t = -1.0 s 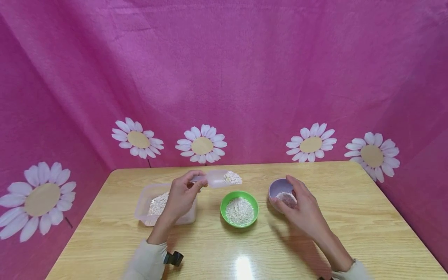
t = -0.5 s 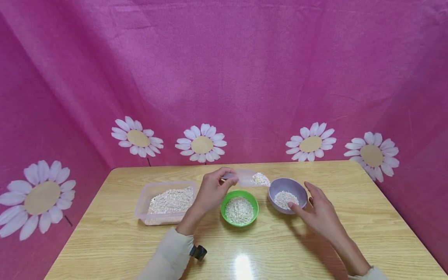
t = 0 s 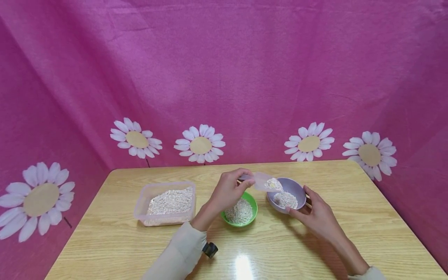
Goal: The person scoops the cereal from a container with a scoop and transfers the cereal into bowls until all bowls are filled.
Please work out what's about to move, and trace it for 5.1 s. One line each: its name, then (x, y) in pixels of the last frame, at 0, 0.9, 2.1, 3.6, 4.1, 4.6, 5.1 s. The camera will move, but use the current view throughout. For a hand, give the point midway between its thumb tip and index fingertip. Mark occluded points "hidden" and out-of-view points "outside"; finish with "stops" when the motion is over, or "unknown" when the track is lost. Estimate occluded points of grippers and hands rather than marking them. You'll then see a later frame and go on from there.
translucent plastic scoop: (261, 182) (271, 180) (207, 179) (148, 198) (153, 201) (169, 204) (170, 204)
left hand: (255, 178) (268, 176) (201, 177) (149, 194) (155, 198) (168, 199) (171, 200)
right hand: (295, 195) (294, 195) (268, 184) (194, 201) stops

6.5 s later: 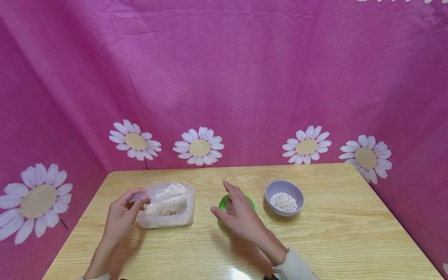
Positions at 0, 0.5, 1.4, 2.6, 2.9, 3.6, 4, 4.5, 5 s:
translucent plastic scoop: (160, 192) (192, 186) (241, 184) (268, 187) (269, 182) (256, 185) (237, 183) (205, 182) (174, 186)
left hand: (155, 192) (186, 185) (235, 182) (264, 181) (265, 177) (252, 181) (230, 180) (200, 181) (170, 185)
right hand: (221, 191) (245, 188) (290, 190) (293, 198) (293, 198) (294, 195) (284, 188) (260, 185) (236, 185)

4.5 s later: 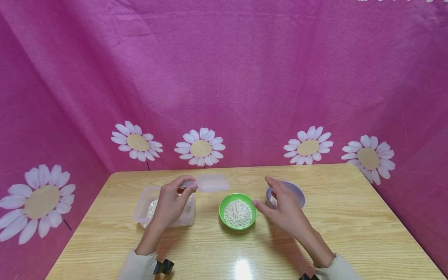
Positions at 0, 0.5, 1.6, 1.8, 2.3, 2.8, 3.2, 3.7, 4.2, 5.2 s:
translucent plastic scoop: (206, 183) (175, 187) (151, 195) (152, 197) (168, 203) (173, 203) (172, 204) (161, 199) (152, 193) (203, 182)
left hand: (201, 182) (171, 186) (150, 191) (151, 194) (165, 199) (172, 200) (171, 200) (157, 195) (148, 190) (198, 180)
right hand: (261, 186) (237, 186) (195, 199) (194, 201) (194, 201) (193, 200) (195, 199) (199, 193) (205, 191) (263, 186)

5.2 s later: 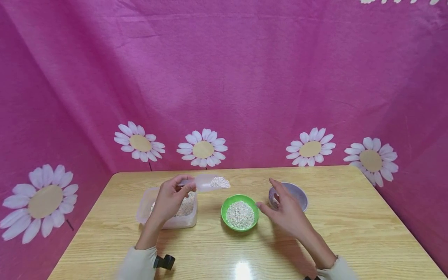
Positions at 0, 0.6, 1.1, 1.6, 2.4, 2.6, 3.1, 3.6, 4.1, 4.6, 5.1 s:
translucent plastic scoop: (205, 183) (242, 183) (260, 187) (269, 189) (269, 182) (258, 181) (225, 182) (192, 184) (163, 192) (152, 195) (158, 196)
left hand: (200, 180) (236, 180) (254, 183) (266, 183) (263, 177) (253, 177) (218, 179) (187, 184) (160, 190) (150, 191) (159, 193)
right hand: (265, 187) (290, 190) (297, 198) (296, 199) (296, 199) (297, 198) (278, 188) (245, 188) (219, 194) (202, 200) (195, 202)

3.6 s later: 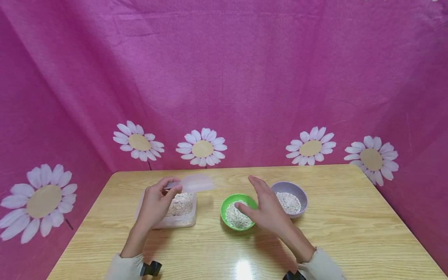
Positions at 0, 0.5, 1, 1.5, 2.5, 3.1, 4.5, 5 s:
translucent plastic scoop: (191, 184) (163, 191) (151, 194) (158, 195) (175, 201) (167, 199) (175, 190) (210, 184)
left hand: (186, 183) (160, 189) (149, 190) (159, 193) (174, 198) (163, 198) (168, 191) (203, 185)
right hand: (245, 187) (219, 194) (201, 200) (194, 201) (194, 201) (199, 199) (242, 194) (264, 192)

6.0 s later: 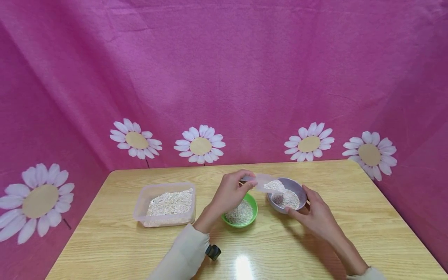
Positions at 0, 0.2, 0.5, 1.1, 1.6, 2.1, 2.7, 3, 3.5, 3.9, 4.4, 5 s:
translucent plastic scoop: (263, 183) (266, 184) (272, 183) (271, 177) (252, 180) (214, 180) (175, 185) (159, 188) (147, 192) (151, 193) (171, 197) (174, 198)
left hand: (257, 179) (261, 180) (269, 178) (267, 173) (248, 176) (208, 178) (170, 184) (155, 187) (144, 190) (151, 190) (169, 194) (173, 195)
right hand: (294, 194) (293, 195) (293, 196) (294, 195) (292, 188) (263, 183) (228, 187) (212, 192) (197, 199) (194, 199) stops

